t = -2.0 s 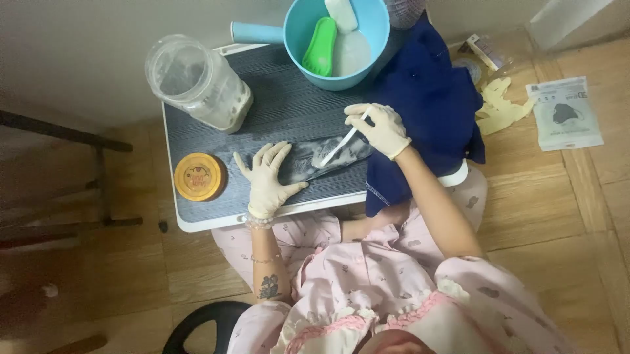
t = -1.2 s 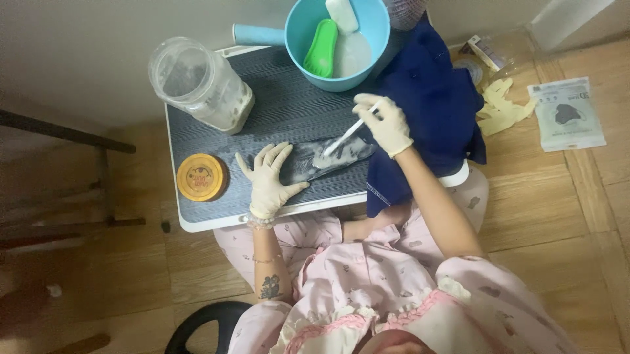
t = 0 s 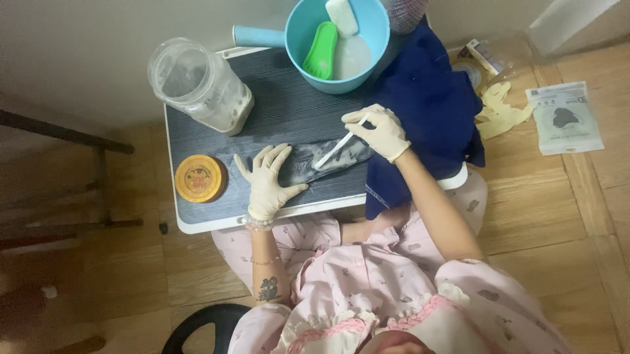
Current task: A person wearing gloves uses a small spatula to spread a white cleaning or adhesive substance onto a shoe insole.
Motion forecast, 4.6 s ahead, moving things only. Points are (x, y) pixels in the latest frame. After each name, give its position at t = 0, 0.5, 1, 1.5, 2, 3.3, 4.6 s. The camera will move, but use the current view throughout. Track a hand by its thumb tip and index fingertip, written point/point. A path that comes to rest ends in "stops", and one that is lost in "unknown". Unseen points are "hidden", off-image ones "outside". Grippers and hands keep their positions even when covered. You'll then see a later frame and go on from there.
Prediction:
right hand: (350, 128)/(349, 121) (356, 115)/(356, 107) (352, 124)/(349, 114) (350, 130)/(347, 121) (357, 117)/(355, 106) (347, 130)/(345, 122) (354, 126)/(350, 116)

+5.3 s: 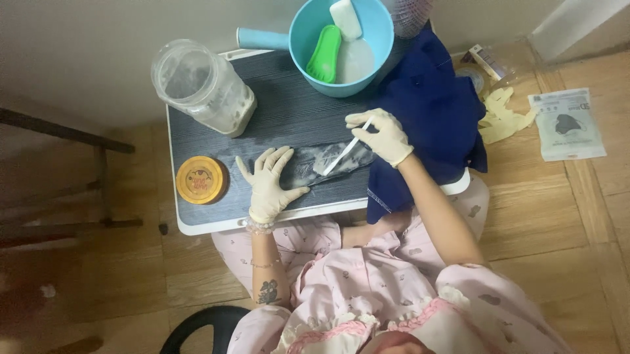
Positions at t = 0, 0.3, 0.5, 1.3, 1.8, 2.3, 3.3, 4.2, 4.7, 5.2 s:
white toothbrush-like spatula: (348, 147) (350, 146) (362, 139) (358, 140) (349, 144) (359, 132) (354, 138) (352, 141) (350, 143) (359, 132)
right hand: (353, 134)/(351, 123) (353, 133)/(350, 122) (368, 122)/(362, 112) (360, 126)/(356, 114) (351, 129)/(350, 120) (366, 116)/(363, 108) (357, 122)/(356, 113) (354, 126)/(351, 111) (352, 127)/(351, 114) (365, 115)/(362, 106)

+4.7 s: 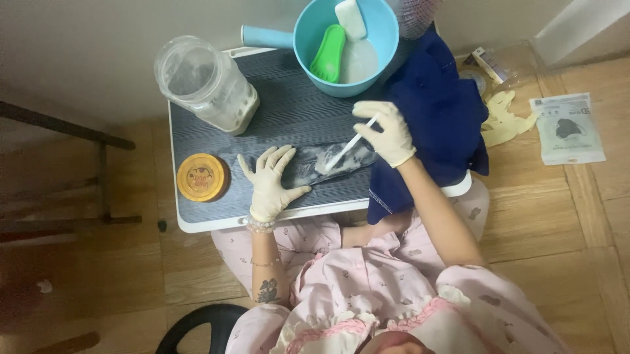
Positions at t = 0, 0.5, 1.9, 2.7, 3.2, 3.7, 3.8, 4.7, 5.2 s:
white toothbrush-like spatula: (352, 143) (362, 133) (354, 139) (360, 134) (350, 144) (353, 141) (360, 133) (351, 143) (349, 144)
right hand: (354, 127)/(354, 115) (368, 115)/(366, 106) (357, 125)/(356, 116) (366, 119)/(364, 111) (354, 132)/(351, 124) (356, 129)/(354, 120) (363, 122)/(361, 112) (353, 131)/(350, 123) (354, 132)/(351, 124)

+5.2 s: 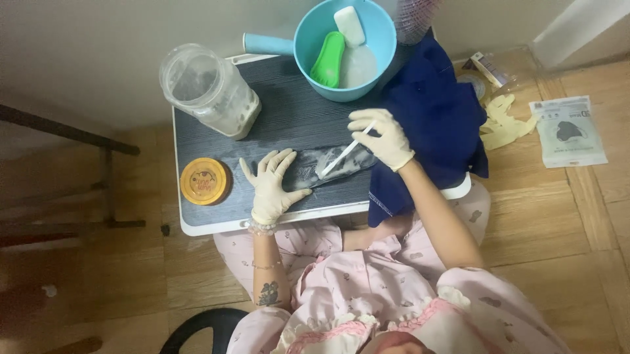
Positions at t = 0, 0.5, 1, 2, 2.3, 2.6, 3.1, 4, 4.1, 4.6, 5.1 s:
white toothbrush-like spatula: (349, 148) (361, 134) (351, 145) (350, 148) (360, 138) (348, 149) (354, 140) stops
right hand: (354, 135)/(351, 128) (368, 121)/(365, 113) (354, 133)/(351, 126) (354, 135)/(353, 129) (365, 124)/(362, 117) (354, 137)/(351, 130) (360, 128)/(358, 122) stops

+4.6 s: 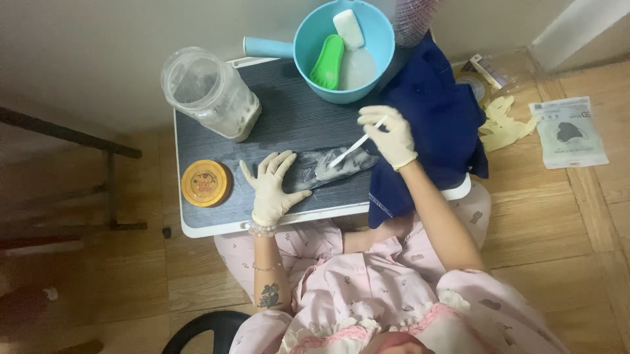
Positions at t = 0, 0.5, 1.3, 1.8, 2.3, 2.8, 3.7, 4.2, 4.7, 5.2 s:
white toothbrush-like spatula: (359, 142) (357, 143) (348, 151) (353, 146) (365, 135) (351, 149) (352, 144) (363, 134) (357, 143) (359, 142)
right hand: (364, 128)/(360, 123) (361, 129)/(359, 125) (353, 140)/(351, 134) (357, 134)/(354, 127) (372, 120)/(367, 115) (354, 136)/(351, 130) (355, 133)/(355, 128) (370, 121)/(366, 116) (359, 130)/(356, 125) (362, 129)/(359, 122)

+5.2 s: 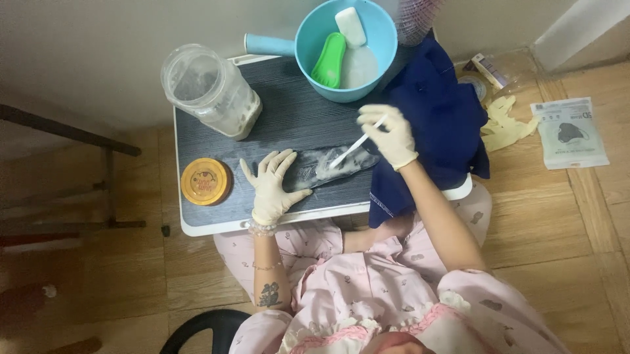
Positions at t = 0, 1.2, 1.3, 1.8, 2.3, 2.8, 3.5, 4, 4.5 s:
right hand: (363, 128)/(360, 122) (362, 127)/(360, 124) (354, 136)/(353, 132) (369, 121)/(366, 116) (356, 137)/(355, 133) (362, 129)/(360, 124) (357, 133)/(355, 127) (365, 126)/(362, 122) (355, 138)/(354, 132)

